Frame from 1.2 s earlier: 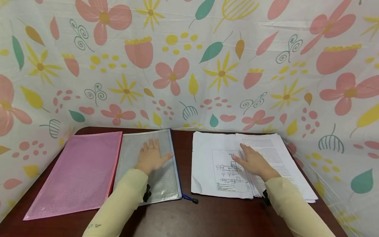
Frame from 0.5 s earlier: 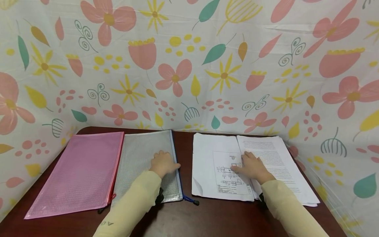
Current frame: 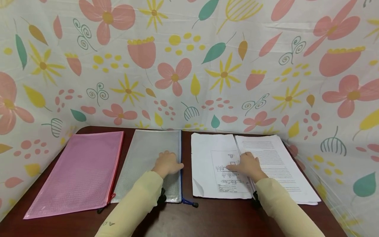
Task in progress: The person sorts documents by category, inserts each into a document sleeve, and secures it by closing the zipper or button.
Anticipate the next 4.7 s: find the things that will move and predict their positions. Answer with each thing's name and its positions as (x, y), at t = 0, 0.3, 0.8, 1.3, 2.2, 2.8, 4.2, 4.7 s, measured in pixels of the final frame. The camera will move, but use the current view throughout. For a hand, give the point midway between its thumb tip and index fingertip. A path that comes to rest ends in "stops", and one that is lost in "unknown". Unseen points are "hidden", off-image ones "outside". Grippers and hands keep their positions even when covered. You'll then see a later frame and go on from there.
clear mesh sleeve with blue zipper: (152, 165) (152, 165) (152, 164) (155, 163) (160, 163) stops
stack of diagram sheets: (219, 165) (217, 165) (218, 163) (218, 163) (220, 153) (215, 158) (207, 162) (208, 165)
left hand: (184, 165) (185, 165) (184, 166) (186, 164) (190, 163) (191, 168) (194, 161) (190, 165)
right hand: (240, 164) (240, 166) (244, 160) (243, 162) (247, 154) (240, 158) (232, 163) (235, 161)

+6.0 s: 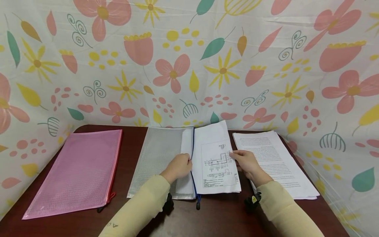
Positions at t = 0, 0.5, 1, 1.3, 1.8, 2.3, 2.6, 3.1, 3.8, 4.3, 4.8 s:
clear mesh sleeve with blue zipper: (165, 162) (167, 162) (168, 162) (168, 162) (170, 163) (170, 162) (173, 162) (175, 162) (179, 162) (183, 163) (187, 163)
stack of diagram sheets: (208, 159) (205, 161) (204, 162) (204, 162) (203, 160) (200, 160) (198, 160) (195, 160) (192, 160) (190, 161) (187, 161)
left hand: (196, 164) (197, 163) (198, 162) (199, 162) (200, 163) (200, 162) (203, 163) (204, 162) (207, 162) (210, 162) (213, 161)
right hand: (235, 153) (232, 154) (231, 156) (232, 157) (231, 155) (229, 155) (227, 155) (224, 156) (222, 156) (219, 156) (216, 157)

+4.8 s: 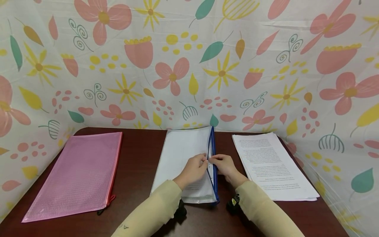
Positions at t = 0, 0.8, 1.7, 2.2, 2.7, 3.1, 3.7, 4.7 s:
left hand: (213, 163) (214, 162) (219, 182) stops
right hand: (216, 159) (215, 171) (229, 206) (228, 203) (228, 201) (227, 195) (226, 188) (228, 181)

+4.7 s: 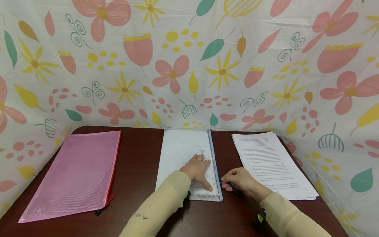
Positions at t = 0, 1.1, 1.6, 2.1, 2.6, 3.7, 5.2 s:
right hand: (228, 180) (227, 173) (227, 170) (226, 166) (225, 162) (227, 155) (226, 147)

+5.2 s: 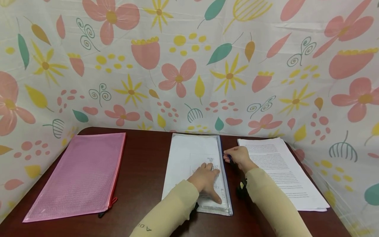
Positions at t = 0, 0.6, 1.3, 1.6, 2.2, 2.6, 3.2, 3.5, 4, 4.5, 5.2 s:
clear mesh sleeve with blue zipper: (197, 172) (197, 173) (198, 175) (198, 175) (198, 174) (198, 174) (197, 175) (198, 175) (198, 174) (203, 174) (210, 173)
right hand: (231, 151) (232, 147) (232, 142) (232, 140) (231, 135) (230, 132) (230, 137) (232, 146) (237, 151) (263, 161) (285, 168)

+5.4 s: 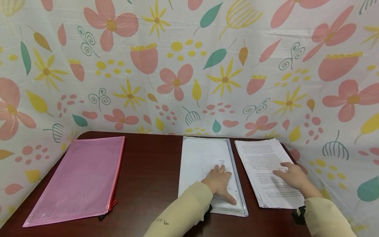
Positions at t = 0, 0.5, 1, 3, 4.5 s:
stack of text pages: (275, 172) (275, 172) (275, 172) hidden (278, 164)
pink mesh sleeve with red zipper: (83, 178) (83, 178) (83, 178) (84, 178) (114, 173)
right hand: (285, 167) (295, 170) (297, 172) unknown

